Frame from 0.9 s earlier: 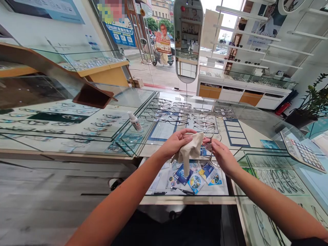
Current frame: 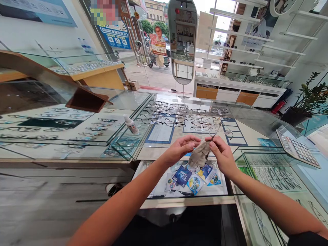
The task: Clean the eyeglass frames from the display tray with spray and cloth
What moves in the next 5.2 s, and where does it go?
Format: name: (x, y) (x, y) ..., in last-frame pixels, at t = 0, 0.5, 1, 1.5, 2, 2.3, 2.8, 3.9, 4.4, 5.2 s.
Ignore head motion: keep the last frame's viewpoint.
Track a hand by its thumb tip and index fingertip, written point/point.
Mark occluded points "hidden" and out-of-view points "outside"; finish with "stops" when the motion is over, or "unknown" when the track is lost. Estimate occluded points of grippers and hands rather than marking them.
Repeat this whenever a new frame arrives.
beige cleaning cloth: (199, 154) (198, 160) (199, 153) (185, 135) (189, 129) (184, 137) (187, 143) (187, 140) (189, 136) (185, 127)
thin round-rimmed eyeglasses: (213, 139) (205, 143) (196, 138) (186, 129) (191, 126) (188, 127) (188, 135) (189, 137) (196, 127) (194, 126)
left hand: (196, 145)/(199, 142) (203, 151)/(204, 147) (197, 143)/(200, 137) (188, 132)/(190, 129) (194, 127)/(194, 127) (187, 124)/(189, 129) (195, 136)/(192, 134) (194, 131)/(192, 134) (180, 118)/(188, 126) (173, 110)/(179, 118)
right hand: (210, 142)/(205, 144) (204, 148)/(199, 148) (195, 136)/(189, 137) (187, 125)/(181, 123) (192, 123)/(184, 118) (188, 127)/(181, 122) (191, 123)/(182, 125) (191, 122)/(183, 125) (200, 117)/(194, 122) (194, 120)/(190, 124)

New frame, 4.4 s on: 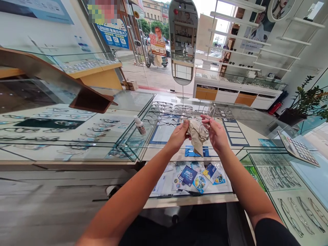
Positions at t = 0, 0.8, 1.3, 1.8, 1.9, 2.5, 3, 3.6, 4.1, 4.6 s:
beige cleaning cloth: (196, 137) (191, 128) (187, 126) (187, 125) (187, 125) (184, 135) (188, 138) (188, 134) (188, 138) (191, 133)
thin round-rimmed eyeglasses: (204, 128) (201, 127) (198, 129) (199, 129) (199, 129) (199, 131) (199, 132) (194, 133) stops
left hand: (188, 120)/(194, 126) (181, 112)/(186, 119) (182, 112)/(185, 118) (188, 123)/(186, 119) (189, 120)/(188, 119) (187, 122)/(187, 126) (190, 122)/(184, 135) (190, 120)/(188, 127) (194, 124)/(185, 120) (194, 127)/(192, 126)
right hand: (208, 118)/(201, 124) (203, 121)/(197, 125) (202, 124)/(195, 128) (203, 124)/(196, 128) (203, 124)/(195, 128) (206, 125)/(196, 128) (204, 124)/(196, 128) (194, 130)/(189, 134) (195, 128)/(189, 136) (193, 129)/(190, 138)

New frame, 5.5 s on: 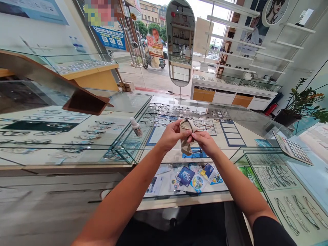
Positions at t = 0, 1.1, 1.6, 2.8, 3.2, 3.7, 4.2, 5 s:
beige cleaning cloth: (186, 135) (186, 128) (196, 121) (183, 142) (177, 137) (153, 120) (149, 130) (154, 128)
thin round-rimmed eyeglasses: (191, 130) (194, 127) (197, 126) (198, 139) (200, 137) (192, 99) (190, 95) (193, 94)
left hand: (193, 132)/(189, 127) (176, 111)/(184, 119) (197, 130)/(204, 128) (198, 145)/(192, 125) (195, 140)/(191, 123) (190, 111)/(171, 75) (182, 103)/(150, 72) (183, 97)/(162, 74)
right hand: (192, 133)/(187, 142) (196, 126)/(190, 134) (194, 129)/(193, 137) (204, 138)/(201, 148) (203, 137)/(200, 145) (234, 67)/(226, 79) (219, 114)/(224, 87) (220, 108)/(223, 90)

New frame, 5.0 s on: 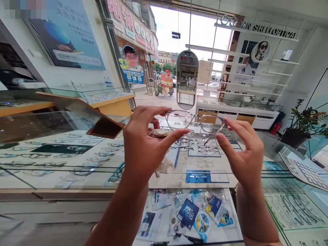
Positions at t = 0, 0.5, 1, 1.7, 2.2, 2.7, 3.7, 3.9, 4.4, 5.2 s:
beige cleaning cloth: (163, 152) (166, 154) (167, 154) (166, 155) (167, 156) (167, 156) (170, 155) (170, 156) (170, 155) (165, 133)
thin round-rimmed eyeglasses: (196, 122) (198, 121) (201, 119) (202, 118) (202, 119) (203, 119) (207, 119) (208, 119) (207, 119) (198, 117)
left hand: (188, 125)/(172, 108) (189, 127)/(173, 106) (189, 125)/(176, 107) (190, 125)/(177, 107) (191, 125)/(178, 108) (191, 125)/(179, 107) (193, 125)/(183, 108) (194, 125)/(184, 107) (193, 125)/(182, 107) (191, 123)/(172, 104)
right hand: (218, 132)/(220, 118) (220, 132)/(222, 117) (222, 131)/(225, 115) (224, 130)/(228, 115) (224, 130)/(228, 115) (225, 130)/(228, 115) (225, 134)/(233, 116) (225, 133)/(234, 116) (222, 135)/(233, 115) (219, 128)/(223, 113)

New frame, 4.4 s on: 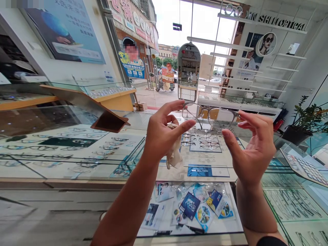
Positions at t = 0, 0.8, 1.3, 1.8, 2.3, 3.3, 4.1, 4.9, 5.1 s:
beige cleaning cloth: (174, 149) (169, 128) (171, 147) (172, 139) (171, 125) (173, 125) (175, 144) (175, 165) (175, 162)
thin round-rimmed eyeglasses: (210, 115) (201, 112) (204, 112) (200, 109) (199, 111) (202, 113) (202, 115) (208, 133) (205, 134)
left hand: (197, 120)/(185, 102) (194, 119)/(176, 99) (195, 119)/(179, 99) (192, 115)/(174, 94) (195, 120)/(175, 99) (196, 121)/(178, 102) (197, 121)/(179, 102) (196, 124)/(202, 129) (198, 128)/(201, 135)
right hand: (225, 130)/(237, 110) (222, 124)/(226, 109) (224, 125)/(230, 107) (219, 127)/(227, 105) (224, 120)/(224, 106) (229, 116)/(227, 114) (226, 117)/(225, 116) (202, 137)/(200, 120) (200, 139)/(199, 125)

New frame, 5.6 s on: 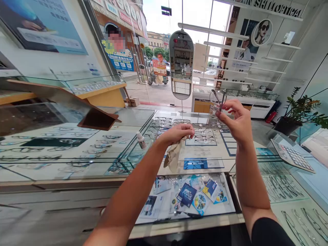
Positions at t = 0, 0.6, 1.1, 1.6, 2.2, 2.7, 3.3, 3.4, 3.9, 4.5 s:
beige cleaning cloth: (172, 156) (174, 165) (173, 166) (173, 165) (175, 166) (177, 163) (177, 162) (177, 163) (179, 165) (179, 165)
thin round-rimmed eyeglasses: (217, 105) (224, 133) (222, 133) (222, 132) stops
thin dark-rimmed eyeglasses: hidden hidden hidden (220, 125) (220, 126) (219, 123) (191, 142) (190, 144) (191, 143) (196, 143)
left hand: (196, 134)/(191, 136) (187, 145)/(184, 148) (187, 146)/(183, 149) (186, 146)/(183, 148) (187, 144)/(184, 148) (187, 144)/(185, 147) (188, 141)/(188, 145) stops
right hand: (214, 112)/(215, 107) (226, 136)/(225, 134) (224, 136)/(224, 135) (225, 134)/(223, 132) (223, 129)/(221, 130) (223, 123)/(220, 123) (196, 144)/(191, 142) (196, 145)/(190, 143) (195, 142)/(195, 142) (197, 142)/(198, 143)

